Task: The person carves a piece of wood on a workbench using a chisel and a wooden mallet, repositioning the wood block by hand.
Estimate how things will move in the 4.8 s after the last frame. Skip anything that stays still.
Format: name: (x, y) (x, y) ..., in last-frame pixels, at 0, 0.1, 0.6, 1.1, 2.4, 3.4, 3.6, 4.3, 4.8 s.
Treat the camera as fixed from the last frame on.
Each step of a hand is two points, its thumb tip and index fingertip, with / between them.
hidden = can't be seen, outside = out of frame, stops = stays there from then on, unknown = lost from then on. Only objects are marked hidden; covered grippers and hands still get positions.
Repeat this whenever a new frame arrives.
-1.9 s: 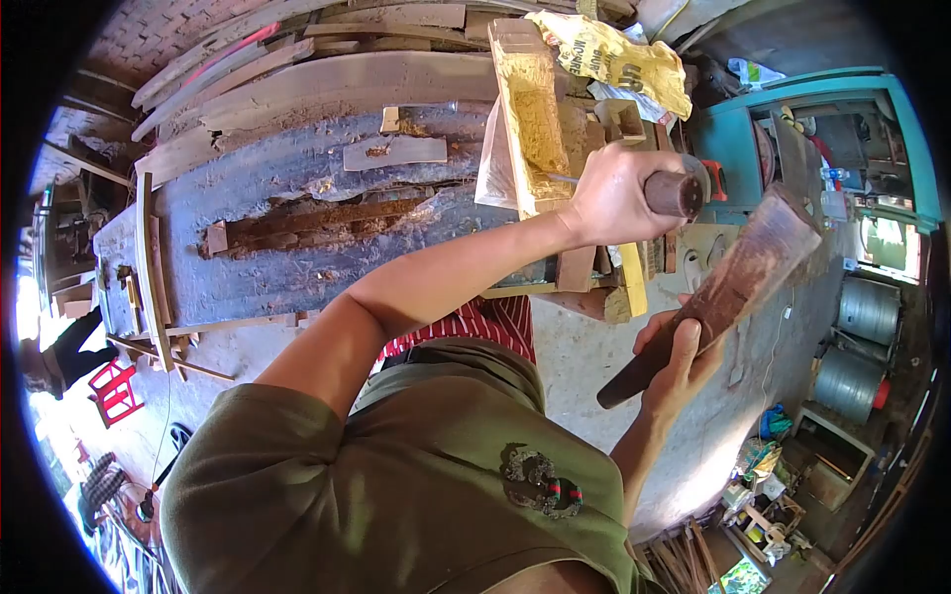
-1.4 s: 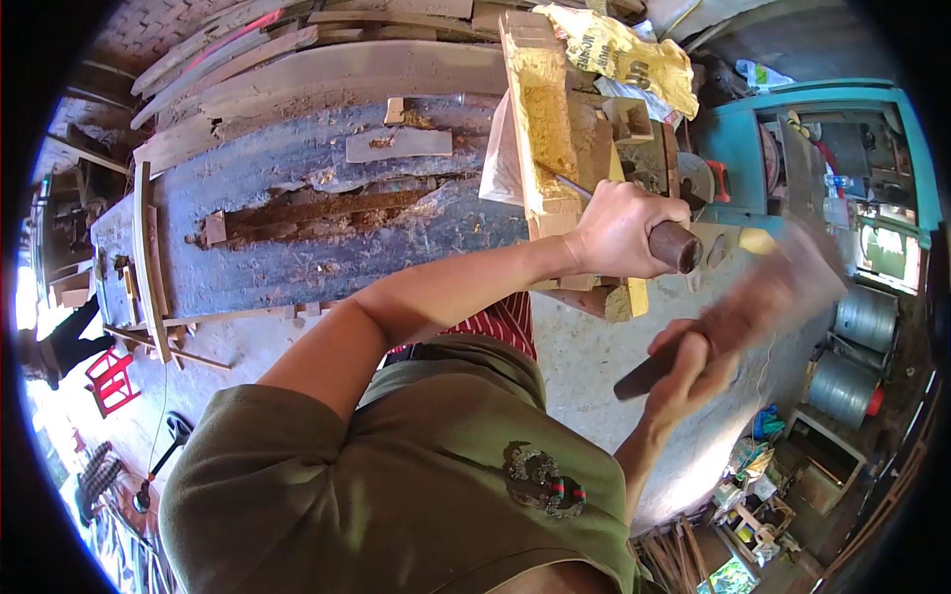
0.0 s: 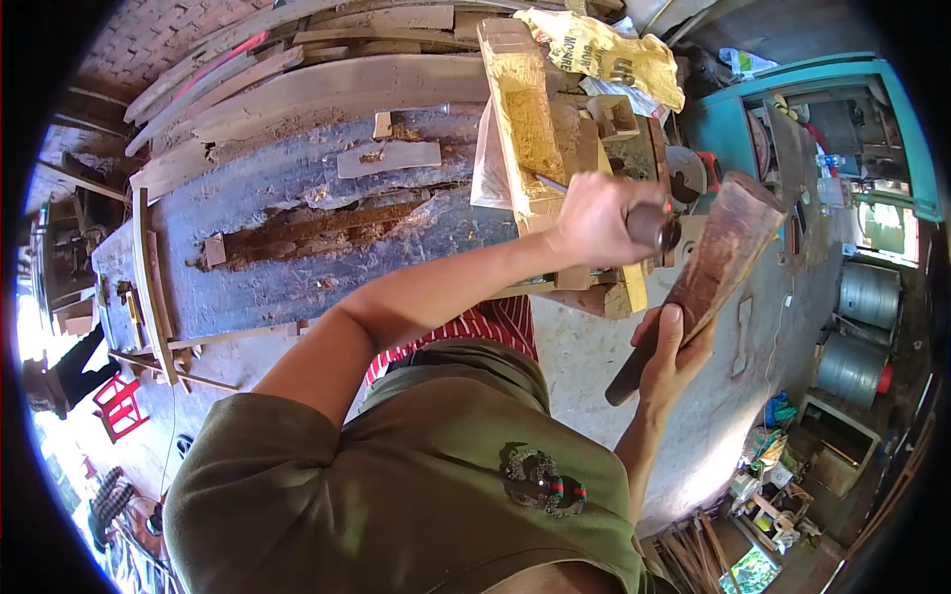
wood-handled chisel: (648, 224) (657, 198) (650, 230) (652, 201) (649, 190) (647, 200) (649, 219) (646, 184) (641, 204)
dark wooden mallet: (710, 275) (714, 275) (700, 262) (705, 279) (701, 272) (715, 270) (719, 268) (704, 272) (713, 256)
left hand: (658, 240)/(651, 218) (669, 217)/(660, 196) (663, 240)/(660, 218) (665, 217)/(656, 194) (662, 202)/(650, 182) (658, 211)/(650, 197) (665, 231)/(657, 209) (664, 204)/(658, 178) (658, 224)/(650, 198)
right hand: (667, 303)/(681, 287) (672, 303)/(680, 290) (660, 303)/(675, 283) (666, 307)/(675, 292) (656, 303)/(673, 285) (668, 303)/(681, 283) (663, 300)/(683, 276) (657, 303)/(677, 278) (657, 293)/(682, 263)

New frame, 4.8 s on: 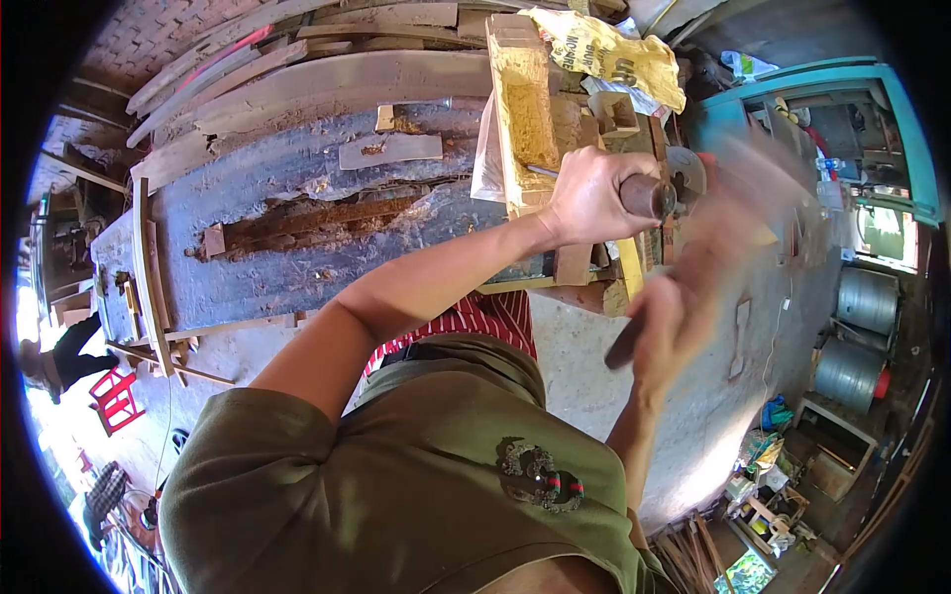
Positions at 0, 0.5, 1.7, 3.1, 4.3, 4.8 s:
wood-handled chisel: (642, 195) (656, 184) (628, 229) (629, 218) (638, 239) (636, 189)
dark wooden mallet: (713, 245) (706, 255) (733, 266) (688, 235) (762, 294) (728, 266)
left hand: (659, 214)/(650, 188) (665, 205)/(659, 176) (647, 230)/(630, 218) (639, 230)/(643, 207) (638, 248)/(644, 225) (648, 205)/(640, 186)
right hand: (658, 281)/(682, 253) (659, 281)/(672, 266) (696, 296)/(695, 283) (666, 281)/(681, 261) (681, 324)/(701, 290) (680, 303)/(696, 274)

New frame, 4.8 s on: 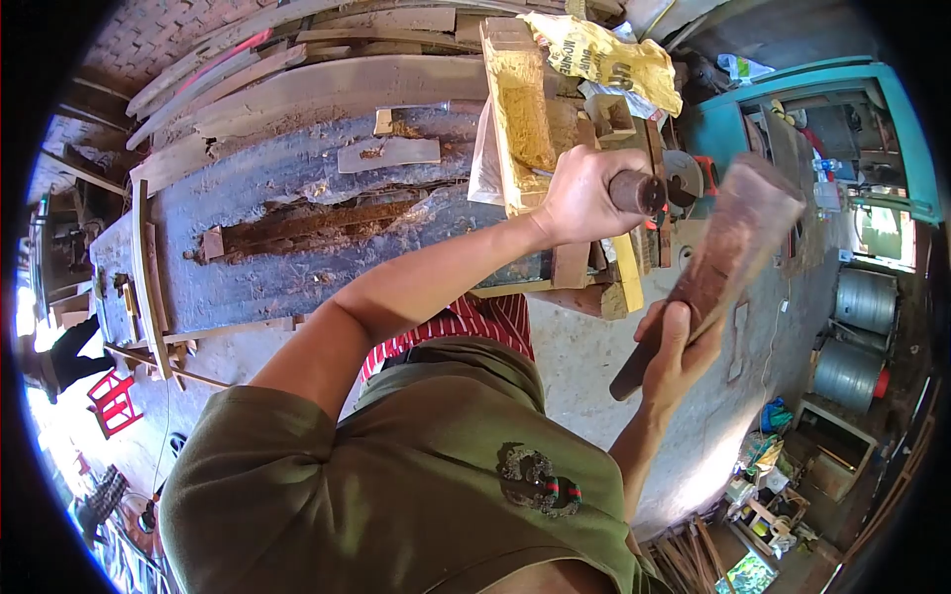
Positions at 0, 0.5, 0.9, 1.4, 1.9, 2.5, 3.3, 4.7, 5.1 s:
wood-handled chisel: (632, 190) (614, 187) (430, 40) (634, 176) (648, 230) (665, 226) (662, 212) (661, 229) (633, 180)
dark wooden mallet: (724, 264) (695, 244) (658, 248) (757, 283) (691, 255) (761, 282) (739, 266) (743, 291) (689, 251)
left hand: (644, 206)/(636, 187) (632, 203)/(631, 179) (477, 29)/(471, 38) (654, 190)/(647, 169) (650, 251)/(661, 227) (668, 237)/(665, 214) (668, 221)/(661, 203) (658, 247)/(660, 218) (645, 196)/(634, 175)
right hand: (676, 302)/(692, 273) (630, 277)/(675, 252) (629, 286)/(650, 281) (679, 304)/(693, 279) (657, 285)/(677, 268) (715, 303)/(715, 277) (696, 288)/(692, 275) (692, 303)/(695, 298) (647, 286)/(660, 269)

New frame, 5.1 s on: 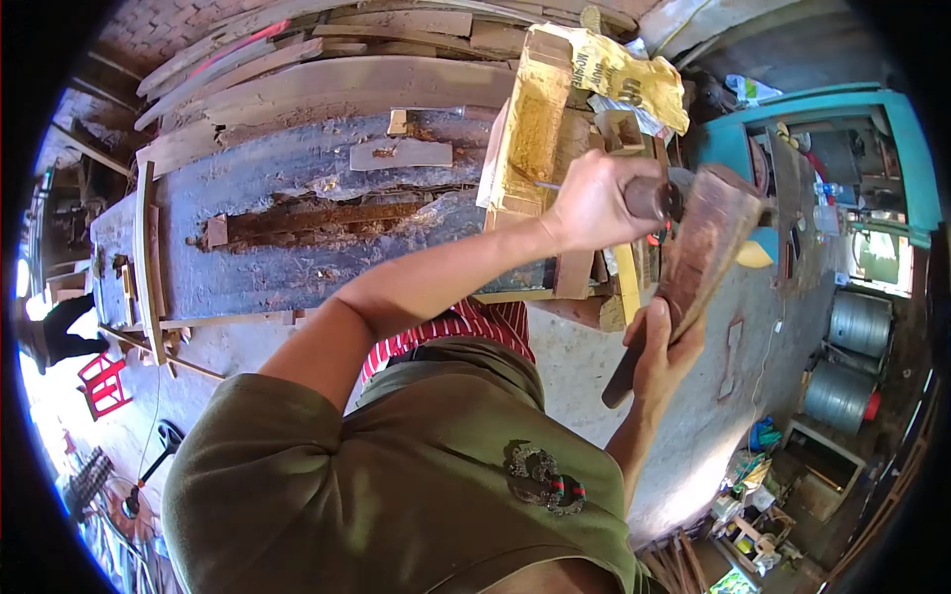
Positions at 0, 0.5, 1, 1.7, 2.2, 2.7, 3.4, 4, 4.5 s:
wood-handled chisel: (646, 198) (655, 213) (652, 199) (585, 109) (651, 243) (650, 202) (645, 245) (658, 254) (648, 239)
dark wooden mallet: (695, 267) (766, 313) (702, 231) (694, 275) (705, 253) (712, 282) (712, 265) (721, 283) (768, 321)
left hand: (657, 213)/(647, 192) (662, 226)/(656, 209) (671, 216)/(663, 197) (611, 115)/(603, 107) (652, 247)/(657, 232) (659, 213)/(652, 196) (647, 253)/(654, 231) stops
right hand: (655, 298)/(666, 284) (707, 317)/(705, 289) (673, 265)/(677, 257) (665, 295)/(665, 295) (665, 291)/(670, 277) (676, 303)/(680, 295) (667, 292)/(683, 278) (689, 302)/(696, 287) (695, 331)/(720, 301)

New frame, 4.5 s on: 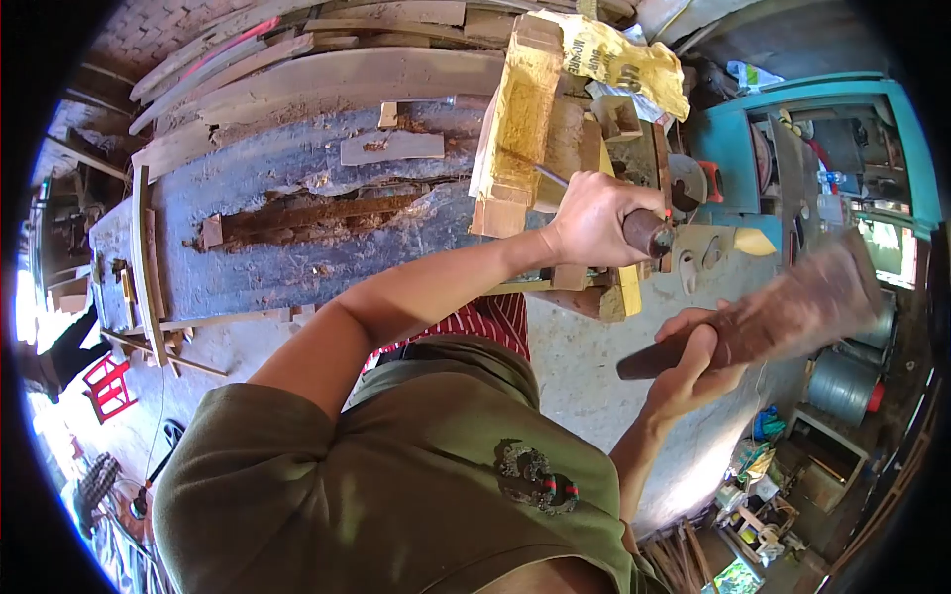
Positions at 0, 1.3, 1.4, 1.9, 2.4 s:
wood-handled chisel: (643, 230) (641, 157) (638, 132) (631, 175) (642, 229)
dark wooden mallet: (770, 319) (691, 243) (701, 254) (701, 252) (751, 279)
left hand: (648, 250)/(653, 228) (665, 182)/(660, 153) (656, 149)/(646, 135) (657, 179)/(637, 169) (654, 243)/(650, 219)
right hand: (692, 328)/(719, 297) (637, 284)/(673, 260) (647, 289)/(675, 264) (651, 285)/(670, 269) (712, 299)/(714, 268)

